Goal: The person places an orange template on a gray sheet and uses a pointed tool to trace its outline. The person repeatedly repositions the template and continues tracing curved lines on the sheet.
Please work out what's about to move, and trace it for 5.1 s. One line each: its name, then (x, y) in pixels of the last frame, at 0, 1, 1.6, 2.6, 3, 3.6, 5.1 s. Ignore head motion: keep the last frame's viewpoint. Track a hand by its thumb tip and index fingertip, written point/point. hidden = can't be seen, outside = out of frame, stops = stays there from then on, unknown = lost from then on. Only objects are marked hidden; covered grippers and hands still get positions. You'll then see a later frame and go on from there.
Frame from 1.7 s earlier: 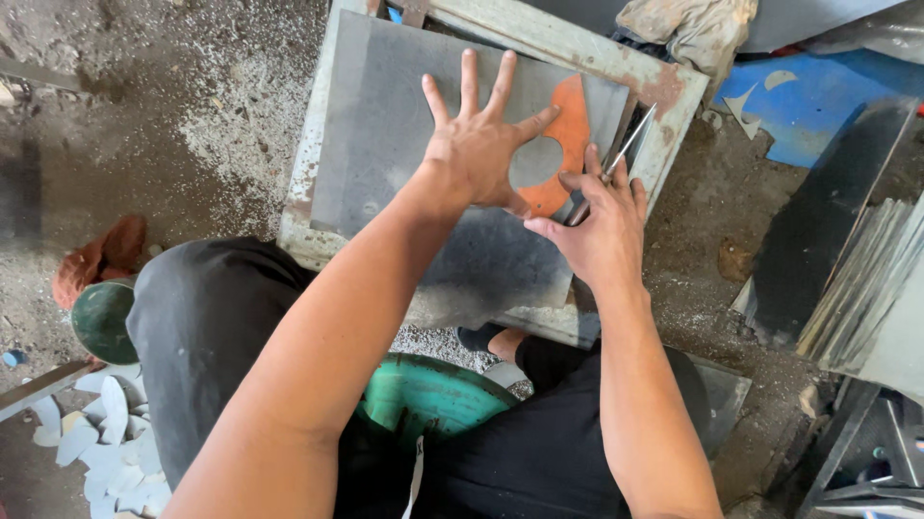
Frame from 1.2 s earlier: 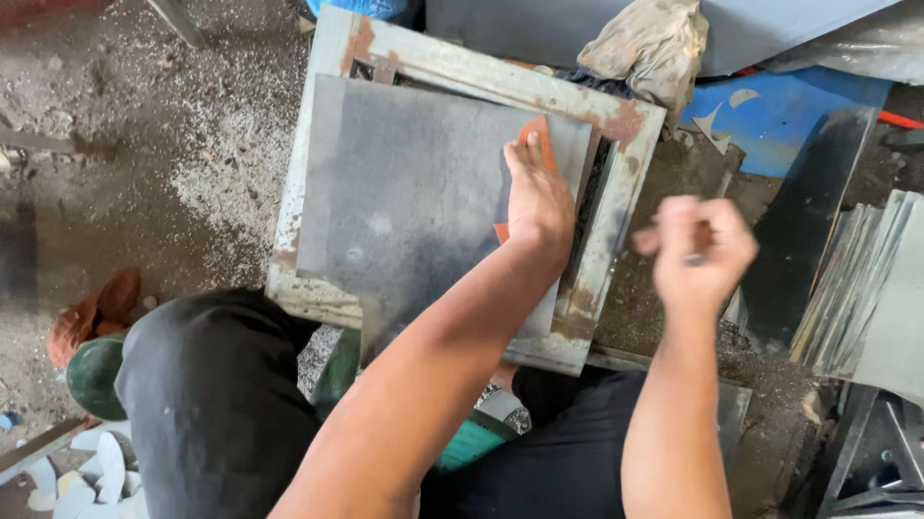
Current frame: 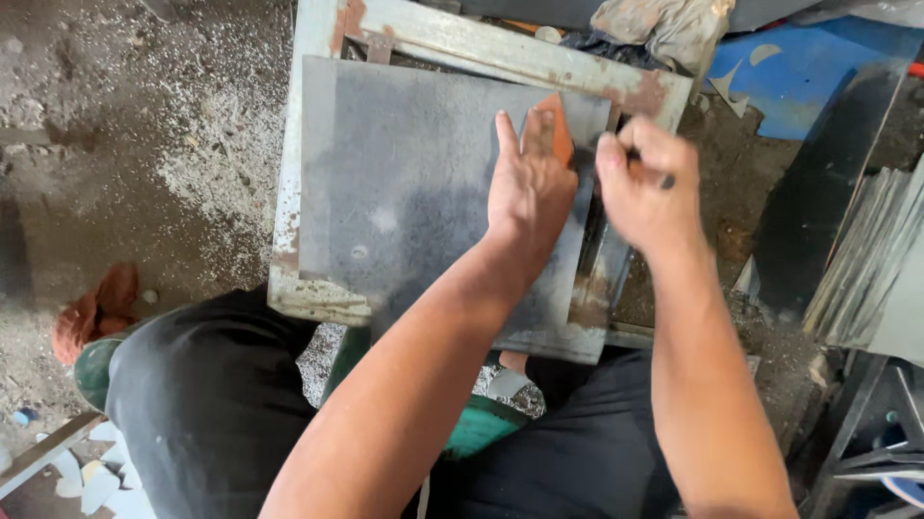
orange curved template: (554, 144) (556, 146) (555, 165) (529, 176) (533, 175) (534, 168) (528, 181)
wooden-handled scribing awl: (635, 163) (628, 274) (536, 300) (523, 172) (515, 169) (512, 166) (628, 257)
left hand: (545, 192)/(546, 160) (546, 185)/(538, 183) (550, 184)/(550, 170) (526, 206)/(553, 144) (524, 210)/(551, 145) (515, 213)/(542, 144) (502, 228)/(530, 170)
right hand: (604, 144)/(613, 168) (606, 239)/(602, 260) (520, 278)/(526, 279) (505, 180)/(515, 168) (500, 171)/(515, 168) (496, 171)/(524, 168) (628, 257)/(620, 242)

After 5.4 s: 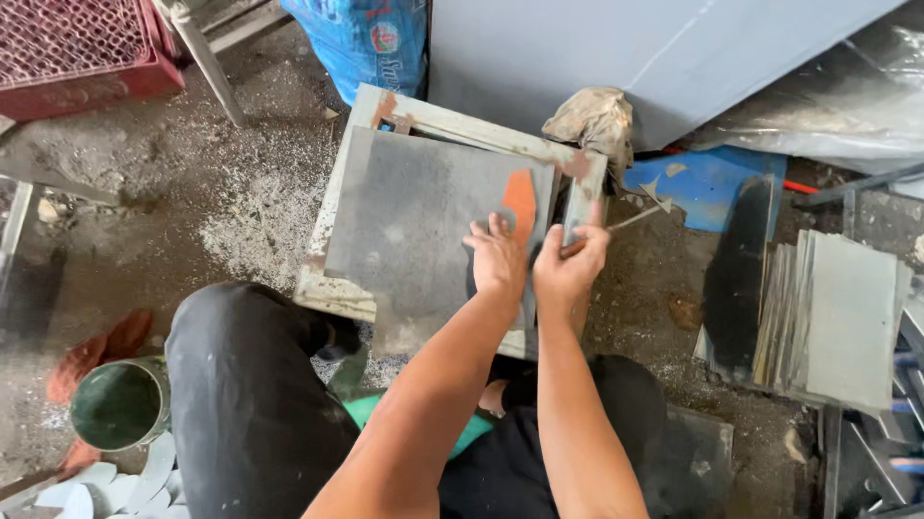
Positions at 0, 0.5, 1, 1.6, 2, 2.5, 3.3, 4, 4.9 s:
orange curved template: (520, 211) (517, 250) (517, 243) (413, 218) (456, 200) (367, 220) (465, 205) (466, 181) (466, 179)
gray sheet: (437, 235) (437, 235) (437, 235) (494, 218) (497, 221) (541, 206) (542, 172) (528, 171) (528, 171)
wooden-handled scribing awl: (609, 231) (606, 242) (618, 234) (640, 240) (628, 249) (670, 237) (514, 221) (508, 185) (506, 186)
left hand: (508, 254)/(501, 221) (478, 287)/(486, 245) (495, 279)/(490, 251) (405, 244)/(398, 231) (436, 225)/(433, 208) (400, 238)/(381, 248) (456, 239)/(446, 191) (460, 225)/(444, 159) (457, 230)/(442, 158)
right hand: (553, 232)/(571, 233) (552, 236)/(609, 226) (559, 234)/(598, 230) (572, 239)/(613, 239) (580, 250)/(613, 247) (632, 223)/(653, 236) (488, 234)/(494, 206) (471, 224)/(479, 197) (463, 244)/(477, 204)

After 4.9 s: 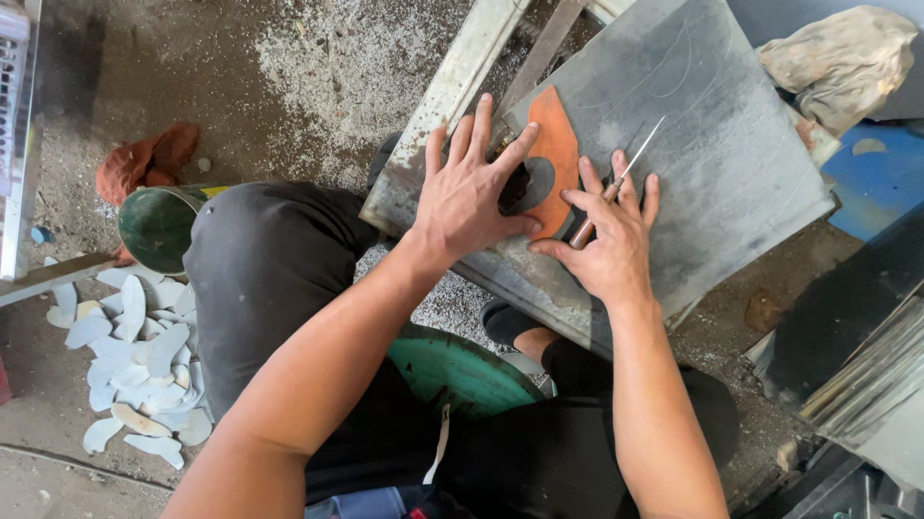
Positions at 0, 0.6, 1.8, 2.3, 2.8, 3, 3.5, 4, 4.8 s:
orange curved template: (560, 161) (561, 156) (559, 154) (558, 156) (558, 157) (562, 159) (557, 159) (539, 136) (543, 133)
wooden-handled scribing awl: (616, 185) (617, 184) (614, 183) (612, 184) (611, 185) (612, 185) (609, 182) (640, 100) (604, 98)
left hand: (531, 237)/(533, 125) (526, 242)/(537, 119) (523, 241)/(533, 114) (527, 239)/(533, 117) (526, 227)/(530, 119) (529, 188)/(556, 113) (531, 197)/(541, 142) (541, 193)/(536, 176) (540, 189)/(542, 169)
right hand: (533, 254)/(565, 199) (531, 246)/(567, 195) (527, 244)/(562, 195) (526, 245)/(562, 198) (528, 245)/(562, 200) (527, 242)/(560, 197) (534, 250)/(568, 198) (627, 76)/(624, 93) (579, 78)/(583, 95)

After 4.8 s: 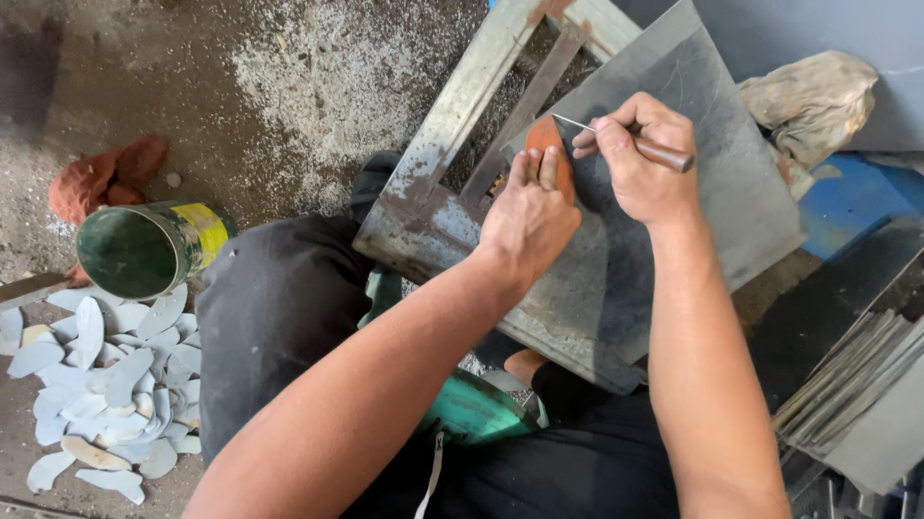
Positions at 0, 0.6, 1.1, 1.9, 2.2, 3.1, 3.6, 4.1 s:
orange curved template: (553, 163) (562, 162) (552, 154) (543, 200) (535, 188) (543, 190) (545, 185) (539, 189)
wooden-handled scribing awl: (625, 141) (547, 338) (543, 329) (562, 242) (526, 220) (531, 204) (519, 198) (509, 156)
left hand: (548, 219)/(549, 198) (550, 212)/(552, 198) (559, 198)/(561, 202) (521, 248)/(545, 197) (525, 238)/(553, 189) (521, 235)/(558, 190) (519, 238)/(553, 183) (511, 236)/(538, 181)
right hand: (603, 119)/(603, 135) (539, 302)/(538, 314) (526, 297)/(533, 305) (533, 241)/(550, 234) (507, 224)/(515, 206) (508, 208)/(528, 202) (481, 201)/(504, 202) (479, 160)/(505, 167)

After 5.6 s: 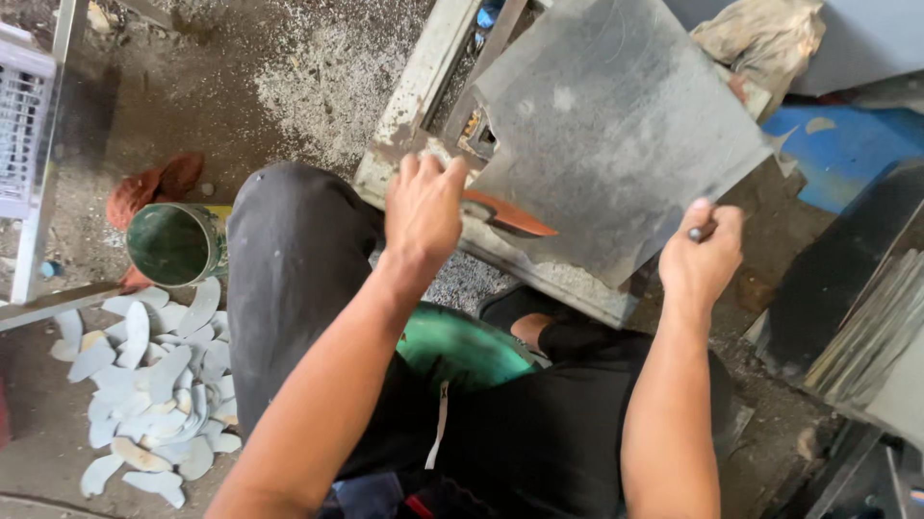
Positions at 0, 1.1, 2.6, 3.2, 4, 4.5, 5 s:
orange curved template: (505, 213) (567, 176) (566, 176) (566, 177) (565, 177) (557, 166) (555, 162)
wooden-handled scribing awl: (702, 231) (605, 211) (592, 205) (595, 203) (594, 204) (611, 219) (613, 68)
left hand: (449, 193)/(463, 177) (544, 238)/(559, 148) unknown
right hand: (694, 201)/(703, 218) (545, 256)/(574, 204) (533, 258)/(561, 202) (536, 255)/(561, 205) (536, 254)/(560, 207) (595, 207)/(597, 190) (600, 43)/(594, 82)

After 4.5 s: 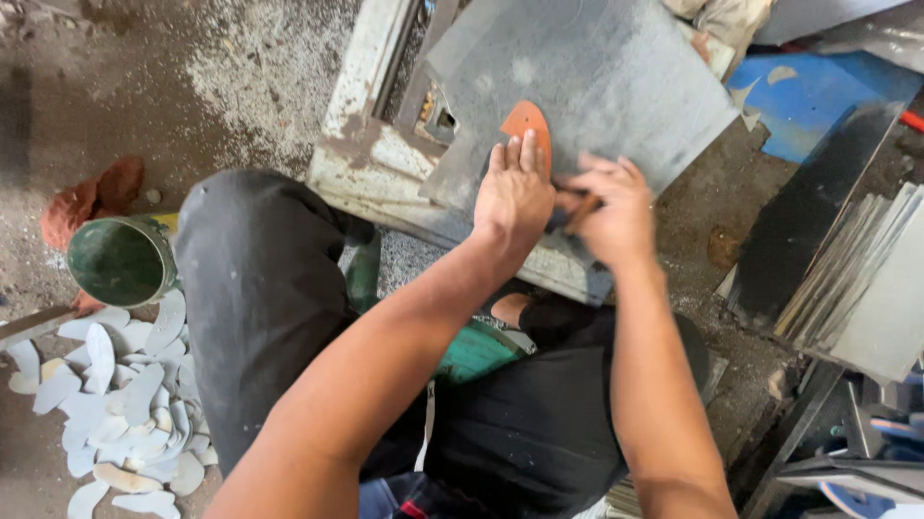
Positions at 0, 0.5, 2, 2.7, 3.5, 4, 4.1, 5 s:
orange curved template: (531, 151) (528, 148) (530, 151) (533, 154) (536, 163) (545, 179) (540, 177) (538, 193)
wooden-handled scribing awl: (589, 203) (579, 44) (529, 308) (623, 313) (500, 196) (547, 167) (529, 187) (507, 151)
left hand: (537, 191)/(536, 145) (528, 193)/(534, 145) (545, 184)/(546, 179) (523, 197)/(541, 179) (521, 217)/(573, 183) (512, 218)/(562, 186) (511, 217)/(564, 186) (514, 219)/(554, 182)
right hand: (572, 193)/(572, 174) (562, 19)/(560, 61) (519, 285)/(515, 276) (611, 277)/(612, 270) (490, 203)/(509, 206) (525, 168)/(545, 167) (520, 181)/(536, 180) (492, 145)/(508, 140)

